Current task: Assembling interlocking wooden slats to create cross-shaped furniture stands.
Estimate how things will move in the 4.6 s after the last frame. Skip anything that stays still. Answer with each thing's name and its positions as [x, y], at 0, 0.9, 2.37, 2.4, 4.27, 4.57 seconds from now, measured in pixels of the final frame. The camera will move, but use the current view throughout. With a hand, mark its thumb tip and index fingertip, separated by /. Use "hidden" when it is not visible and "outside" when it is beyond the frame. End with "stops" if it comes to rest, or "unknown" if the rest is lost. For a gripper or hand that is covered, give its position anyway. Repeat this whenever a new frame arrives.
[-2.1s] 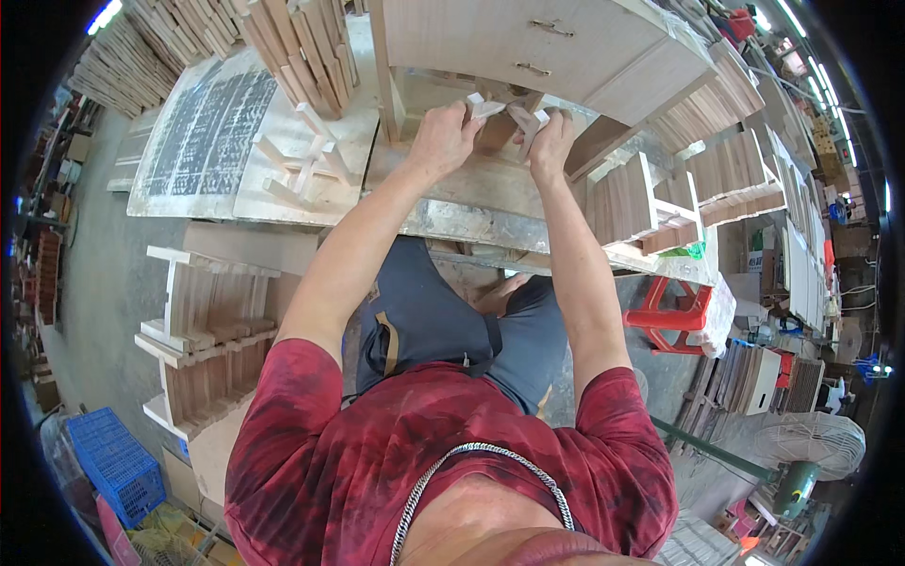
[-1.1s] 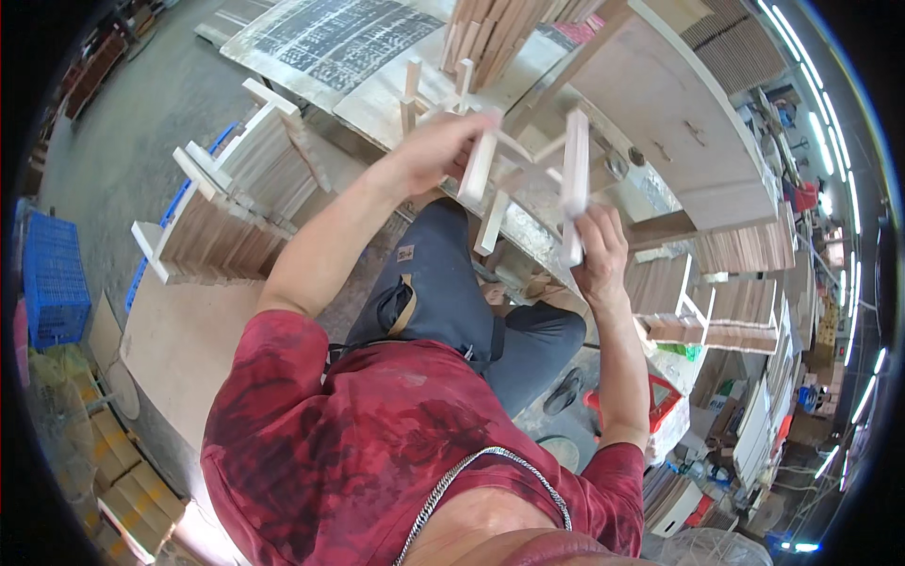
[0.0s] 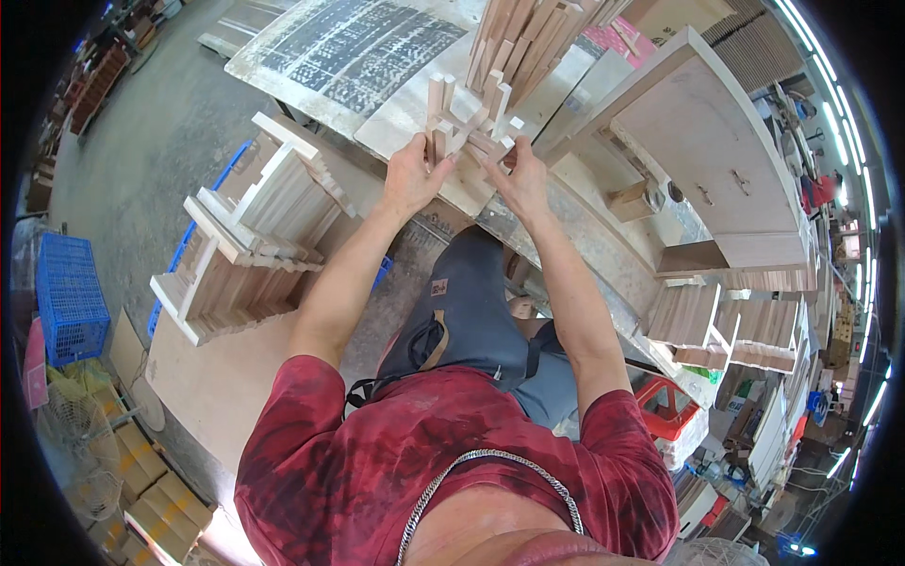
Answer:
nested stack of wooden cross stands: [464, 133] [494, 139] stops
wooden cross stand: hidden hidden [594, 311] [594, 309] [570, 195] [563, 223]
left hand: [452, 159]/[432, 151] [417, 158]/[395, 123] [578, 318]/[573, 312] [577, 314]/[570, 310] [574, 166]/[571, 173] [507, 189]/[496, 162]
right hand: [484, 161]/[510, 146] [642, 310]/[648, 289] [586, 334]/[585, 320] [588, 332]/[586, 319] [632, 269]/[638, 250] [611, 272]/[622, 264]

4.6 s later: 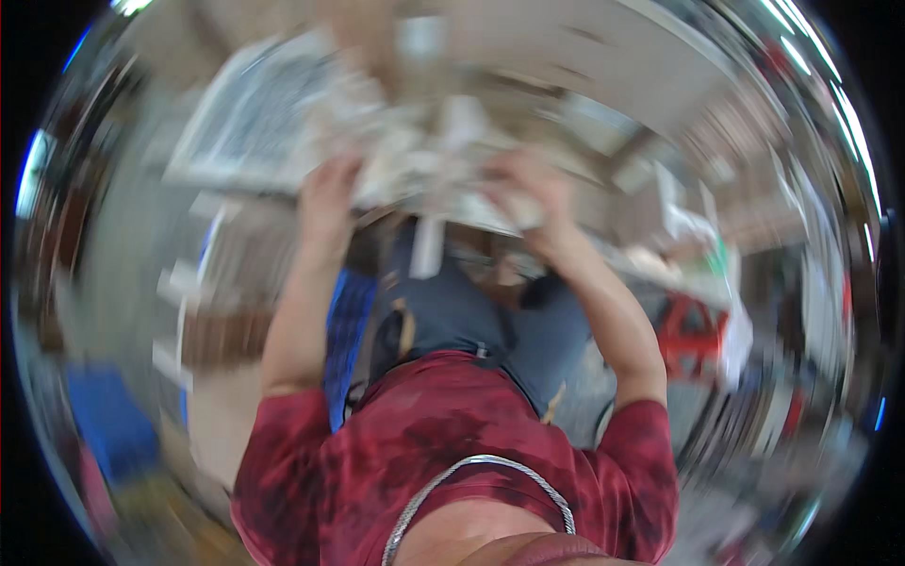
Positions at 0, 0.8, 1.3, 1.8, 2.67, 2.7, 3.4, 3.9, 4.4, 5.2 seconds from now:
nested stack of wooden cross stands: [346, 106] [338, 150] [329, 142] [331, 138] stops
wooden cross stand: [424, 177] [316, 103] [329, 130] hidden hidden hidden hidden hidden hidden hidden
H-shaped wooden frame: hidden hidden hidden hidden [680, 184] [683, 182] [501, 244] [507, 241] [502, 230] [524, 122]
H-shaped wooden frame: hidden hidden hidden hidden [173, 352] [174, 352] [460, 271] [506, 247] [501, 235] [524, 122]
left hand: [368, 177]/[356, 160] [332, 172]/[313, 171] [343, 177]/[306, 164] [328, 172]/[302, 162] [164, 341]/[149, 333] [167, 346]/[155, 338] [453, 297]/[455, 280] [499, 249]/[495, 255] [497, 222]/[496, 229] [502, 122]/[488, 123]
right hand: [487, 194]/[491, 181] [337, 94]/[350, 92] [350, 163]/[361, 123] [379, 190]/[392, 146] [694, 222]/[698, 208] [691, 226]/[696, 212] [504, 265]/[505, 262] [514, 257]/[512, 253] [524, 232]/[518, 235] [576, 109]/[554, 116]

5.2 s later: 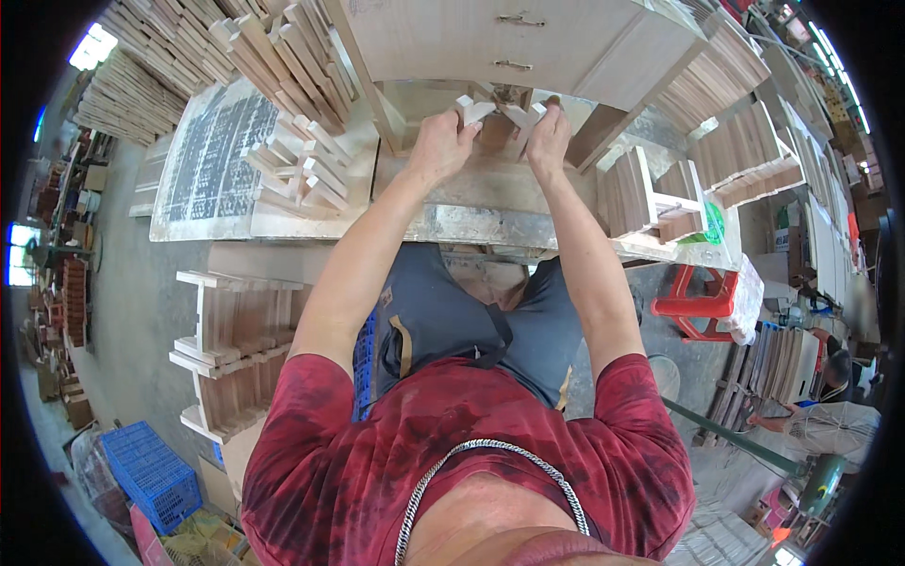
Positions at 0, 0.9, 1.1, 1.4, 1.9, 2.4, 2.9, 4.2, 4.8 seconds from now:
H-shaped wooden frame: [501, 120] [392, 207] [296, 121] [292, 132] [303, 150] [301, 147] hidden hidden hidden
H-shaped wooden frame: [501, 120] [389, 199] [298, 120] [292, 137] [299, 155] [302, 151] hidden hidden hidden
H-shaped wooden frame: hidden hidden hidden hidden hidden hidden hidden [661, 191] [675, 170]
left hand: [476, 125]/[462, 127] [323, 200]/[349, 204] [297, 204]/[268, 200] [317, 197]/[288, 182] [324, 203]/[279, 181] [320, 194]/[286, 178] [321, 190]/[293, 178] [264, 273]/[221, 259] [205, 320]/[190, 315]
right hand: [555, 98]/[533, 107] [475, 200]/[446, 191] [361, 124]/[347, 116] [318, 115]/[321, 110] [318, 106]/[324, 112] [325, 183]/[325, 122] [333, 200]/[352, 144] [651, 214]/[656, 188] [703, 205]/[710, 190]

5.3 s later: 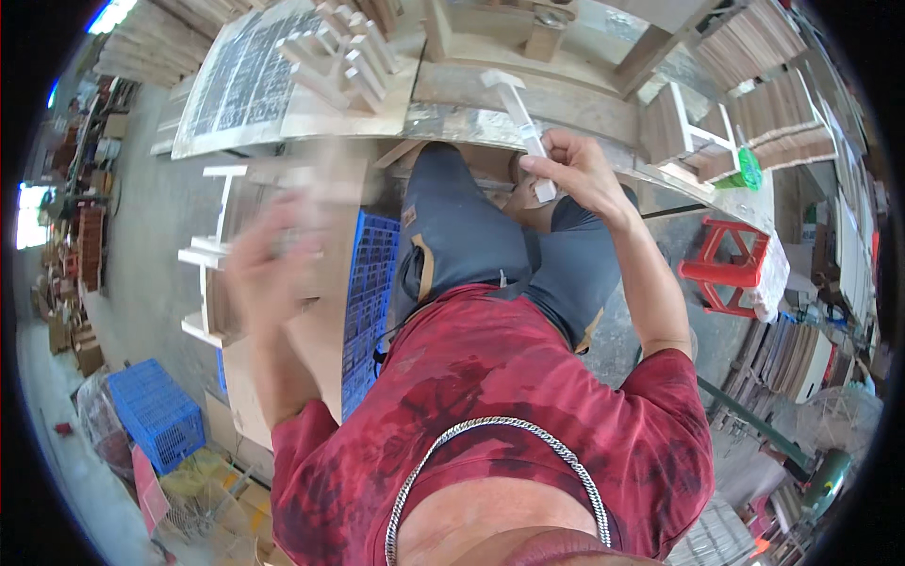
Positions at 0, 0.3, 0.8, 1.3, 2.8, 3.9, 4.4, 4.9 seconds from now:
nested stack of wooden cross stands: [339, 59] [339, 59] [339, 59] [339, 59] [339, 59] [368, 64] stops
H-shaped wooden frame: [520, 127] [497, 162] [511, 147] [541, 98] [509, 68] [352, 24] [342, 35] [347, 34]
H-shaped wooden frame: [308, 205] [506, 162] [515, 150] [536, 96] [509, 68] [340, 31] [332, 41] [339, 39]
left hand: [303, 234]/[298, 213] [481, 191]/[483, 181] [495, 158]/[498, 161] [507, 124]/[501, 116] [476, 60]/[467, 70] [358, 97]/[319, 84] stops
right hand: [527, 163]/[532, 164] [507, 194]/[506, 180] [521, 171]/[520, 177] [587, 99]/[547, 127] [593, 114]/[563, 76] [371, 14]/[383, 14] [353, 10]/[377, 10] [354, 2]/[385, 1]

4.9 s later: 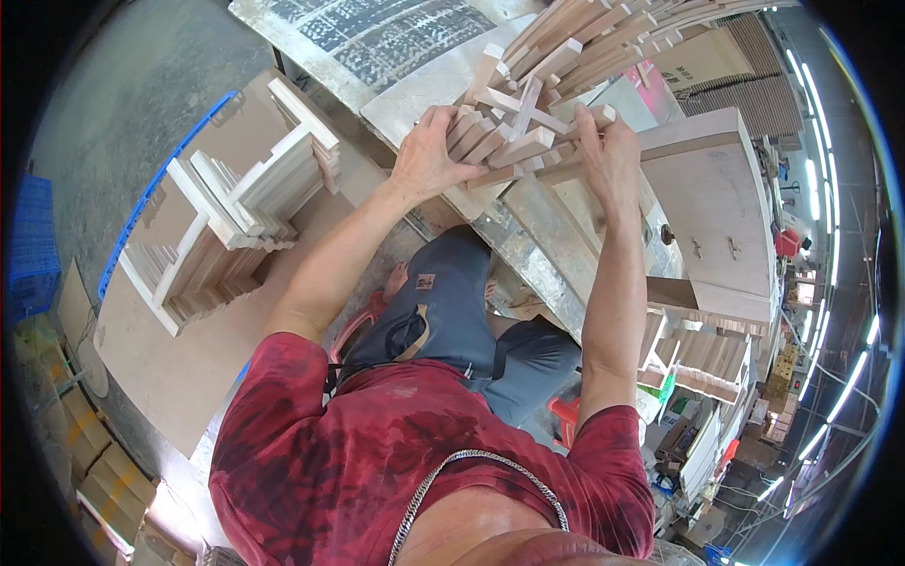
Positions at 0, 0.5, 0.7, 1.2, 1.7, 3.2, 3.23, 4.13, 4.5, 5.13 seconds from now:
nested stack of wooden cross stands: [498, 139] [497, 142] [502, 139] [507, 141] [518, 148] [517, 137] [520, 135] [505, 132] [492, 131] [493, 127]
H-shaped wooden frame: [537, 113] [525, 121] [528, 120] [531, 121] [536, 133] hidden hidden hidden hidden hidden
H-shaped wooden frame: [527, 108] [518, 114] [522, 114] [527, 116] [533, 126] hidden hidden hidden hidden hidden
left hand: [483, 169]/[458, 113] [487, 188]/[453, 116] [497, 175]/[455, 109] [495, 177]/[455, 120] [474, 155]/[455, 124] [500, 187]/[463, 122] [497, 189]/[462, 125] [499, 176]/[462, 117] [492, 177]/[458, 119] [485, 172]/[451, 125]
right hand: [580, 108]/[589, 125] [564, 122]/[568, 139] [563, 119]/[570, 136] [569, 125]/[577, 138] [580, 137]/[583, 148] [541, 151]/[548, 132] [517, 159]/[523, 139] [503, 191]/[554, 141] [489, 181]/[547, 150] [483, 178]/[554, 150]

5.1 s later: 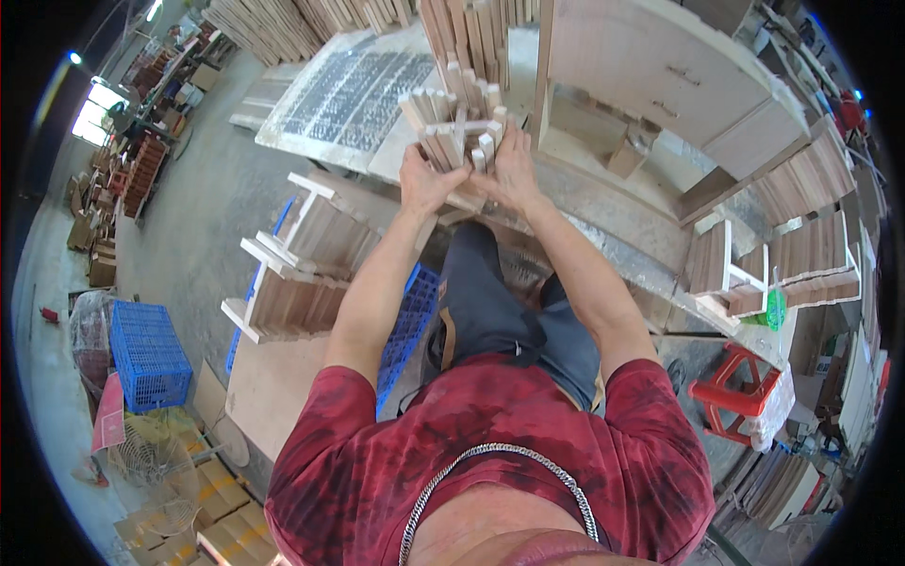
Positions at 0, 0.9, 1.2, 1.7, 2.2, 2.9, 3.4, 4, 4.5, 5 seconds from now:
nested stack of wooden cross stands: [455, 130] [245, 4] outside outside outside outside outside outside outside hidden
left hand: [467, 167]/[426, 148] [230, 49]/[229, 35] [245, 7]/outside outside outside outside outside outside [342, 28]/[346, 24] [263, 248]/[239, 234]
right hand: [471, 173]/[512, 118] [457, 46]/[509, 16] [456, 43]/[496, 15] [467, 45]/[504, 13] [468, 48]/[505, 13] [463, 48]/[500, 15] outside outside [484, 231]/[484, 207] [751, 283]/[754, 266]

